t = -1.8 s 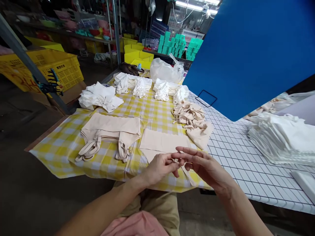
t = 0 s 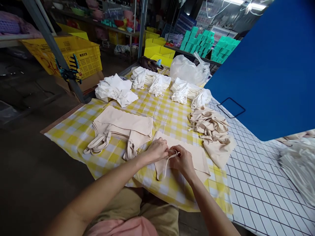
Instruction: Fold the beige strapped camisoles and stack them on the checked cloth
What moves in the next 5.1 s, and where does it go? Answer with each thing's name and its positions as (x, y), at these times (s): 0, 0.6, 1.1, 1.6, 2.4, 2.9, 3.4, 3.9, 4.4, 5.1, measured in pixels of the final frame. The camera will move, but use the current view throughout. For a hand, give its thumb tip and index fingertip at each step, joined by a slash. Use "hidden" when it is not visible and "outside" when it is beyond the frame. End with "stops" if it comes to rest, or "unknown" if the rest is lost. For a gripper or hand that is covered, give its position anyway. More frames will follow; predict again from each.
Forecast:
beige strapped camisole: (181, 151) (180, 153) (180, 156) (184, 158) (179, 174) (196, 180) (196, 118) (139, 107) (119, 122) (126, 123)
left hand: (168, 152)/(166, 154) (164, 154)/(167, 157) (158, 136)/(157, 132) (163, 139)/(164, 137) (143, 168)/(153, 174) (150, 153)/(152, 154) (114, 68)/(116, 82) (75, 61)/(90, 75) (103, 102)/(98, 106) (107, 108)/(105, 109)
right hand: (173, 153)/(169, 152) (175, 161)/(170, 160) (206, 159)/(205, 161) unknown

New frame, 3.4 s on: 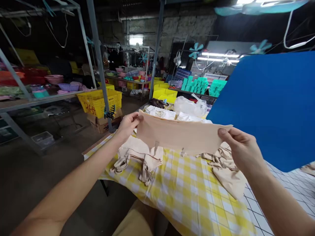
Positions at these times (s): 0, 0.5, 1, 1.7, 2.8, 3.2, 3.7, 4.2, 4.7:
beige strapped camisole: (180, 136) (160, 132) (139, 146) (141, 148) (139, 147) stops
beige strapped camisole: (230, 180) (230, 180) (230, 180) (230, 180) (189, 183) (191, 182) (193, 188) (188, 195) (189, 187)
left hand: (146, 116)/(143, 121) (130, 114)/(131, 117) (128, 131)/(124, 134) (128, 136)/(126, 137) (179, 169)/(179, 163) (178, 178)/(178, 182) (185, 177)/(180, 183) (198, 185)/(192, 190) (205, 163)/(198, 164)
right hand: (219, 129)/(216, 136) (194, 127)/(194, 135) (160, 142)/(162, 150) (161, 147)/(161, 147) (217, 188)/(210, 180) (218, 189)/(215, 191) (197, 192)/(191, 204) (201, 195)/(201, 194) (205, 200)/(202, 201)

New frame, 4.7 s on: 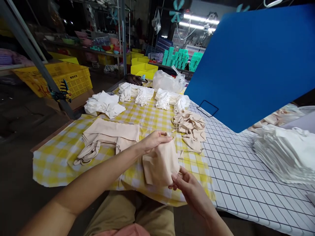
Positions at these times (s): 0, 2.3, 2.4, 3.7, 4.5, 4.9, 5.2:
beige strapped camisole: (161, 163) (180, 223) (171, 186) (166, 157) stops
left hand: (175, 138)/(169, 140) (125, 170)/(114, 167) (140, 156)/(128, 155) (168, 174)/(171, 160) unknown
right hand: (173, 173)/(172, 173) (249, 219)/(252, 220) (203, 174)/(207, 178) (193, 207)/(189, 214) outside outside (242, 211)/(237, 211)

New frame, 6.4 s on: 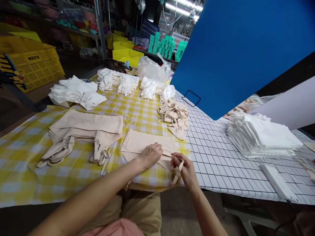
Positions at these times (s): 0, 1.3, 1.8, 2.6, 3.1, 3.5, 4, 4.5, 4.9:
beige strapped camisole: (149, 146) (149, 145) (148, 146) (150, 148) (149, 149) (146, 149) (140, 144) (142, 146) (148, 146)
left hand: (159, 154)/(159, 156) (162, 151)/(160, 153) (160, 154)/(162, 155) (138, 161)/(146, 151) (132, 170)/(137, 160) (130, 170)/(137, 163) (157, 155)/(157, 164) (146, 165)/(150, 173) (139, 154)/(141, 151)
right hand: (173, 157)/(172, 157) (167, 151)/(163, 154) (170, 153)/(168, 152) (146, 202)/(143, 195) unknown

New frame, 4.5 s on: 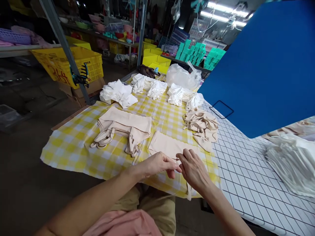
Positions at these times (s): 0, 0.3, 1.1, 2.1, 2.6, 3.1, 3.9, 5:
beige strapped camisole: (172, 148) (175, 150) (177, 148) (177, 151) (176, 151) (177, 154) (178, 163) (138, 143)
left hand: (181, 166)/(182, 175) (166, 156)/(168, 153) (166, 150)/(165, 151) (161, 152)/(165, 153) (156, 135)/(159, 134) (161, 137)/(160, 137) (148, 153)/(154, 157) (86, 114)/(87, 117)
right hand: (181, 160)/(177, 160) (180, 159)/(176, 156) (174, 152)/(171, 152) (172, 164)/(168, 165) (197, 161)/(192, 158) (197, 154)/(204, 156) (205, 183)/(205, 182) (184, 152)/(179, 158)

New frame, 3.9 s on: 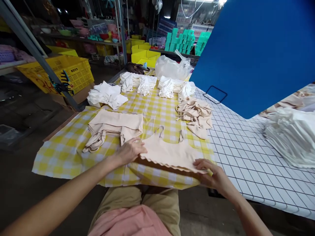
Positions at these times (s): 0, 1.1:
beige strapped camisole: (171, 155) (114, 141)
left hand: (140, 149)/(148, 153) (59, 120)/(65, 123)
right hand: (200, 170)/(199, 170) (160, 143)/(157, 149)

